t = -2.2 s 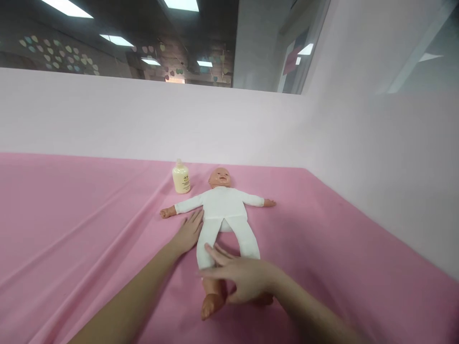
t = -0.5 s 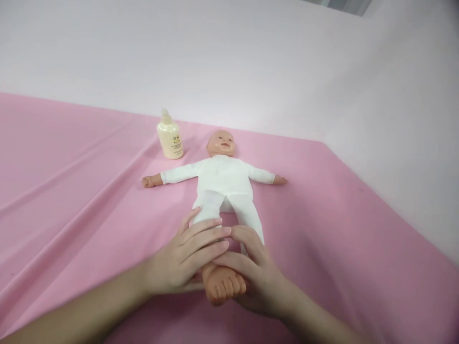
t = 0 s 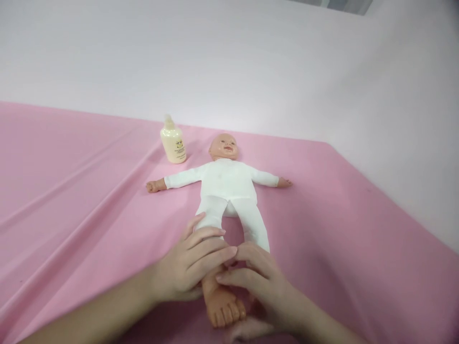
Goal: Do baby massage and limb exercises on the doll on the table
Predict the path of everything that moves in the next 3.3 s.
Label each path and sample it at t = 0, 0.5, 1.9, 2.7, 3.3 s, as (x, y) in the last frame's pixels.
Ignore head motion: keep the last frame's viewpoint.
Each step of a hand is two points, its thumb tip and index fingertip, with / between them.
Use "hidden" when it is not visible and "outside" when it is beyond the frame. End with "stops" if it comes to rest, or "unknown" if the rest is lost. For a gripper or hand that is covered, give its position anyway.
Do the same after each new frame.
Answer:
left hand: (222, 275)/(233, 250) (226, 311)/(232, 262) (214, 320)/(220, 293) (214, 321)/(223, 293) (224, 328)/(228, 280)
right hand: (217, 343)/(219, 280) (221, 343)/(231, 293) (222, 306)/(242, 304) (211, 312)/(235, 301) (217, 313)/(237, 297)

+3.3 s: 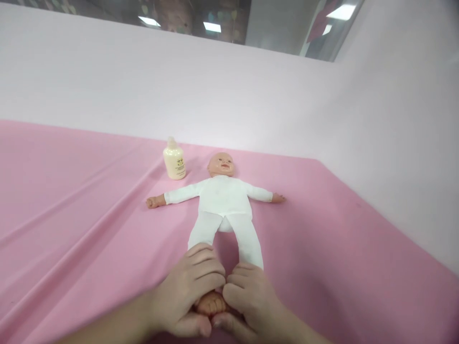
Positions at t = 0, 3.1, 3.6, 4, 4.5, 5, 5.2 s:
left hand: (219, 343)/(223, 296) (226, 295)/(227, 242) (218, 301)/(238, 263) (223, 318)/(234, 268) (222, 321)/(228, 315) (229, 333)/(238, 325) (226, 333)/(241, 323)
right hand: (213, 327)/(232, 314) (238, 265)/(237, 242) unknown

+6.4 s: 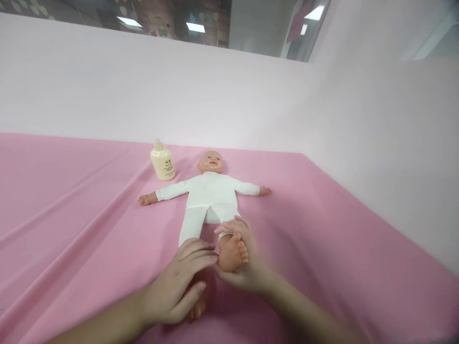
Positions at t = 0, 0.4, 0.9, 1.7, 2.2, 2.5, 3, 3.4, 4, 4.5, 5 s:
left hand: (201, 283)/(218, 260) (204, 280)/(222, 262) (206, 279)/(224, 263) (206, 278)/(225, 267) (210, 285)/(229, 279) (211, 286)/(229, 282) (215, 289)/(225, 290) (215, 289)/(228, 284) (214, 275)/(224, 279) (216, 280)/(218, 274) (209, 279)/(219, 282)
right hand: (212, 263)/(217, 236) (227, 259)/(226, 253) (230, 253)/(237, 251) (233, 243)/(235, 254) (246, 236)/(232, 259) (248, 232)/(230, 261) (232, 232)/(215, 270) (229, 230)/(216, 250) (234, 229)/(224, 231) (226, 318)/(206, 278) (208, 296)/(209, 291)

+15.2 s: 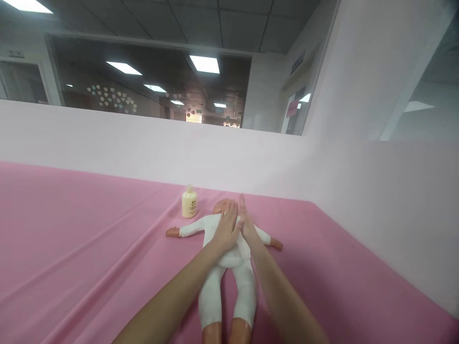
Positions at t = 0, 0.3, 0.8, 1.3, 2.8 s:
left hand: (243, 223)/(240, 206) (233, 230)/(228, 219) (224, 228)/(221, 217) (221, 226)/(227, 221) (220, 224)/(219, 235)
right hand: (244, 205)/(244, 195) (230, 227)/(232, 217) (221, 245)/(225, 231) (218, 250)/(211, 252) (228, 229)/(225, 241)

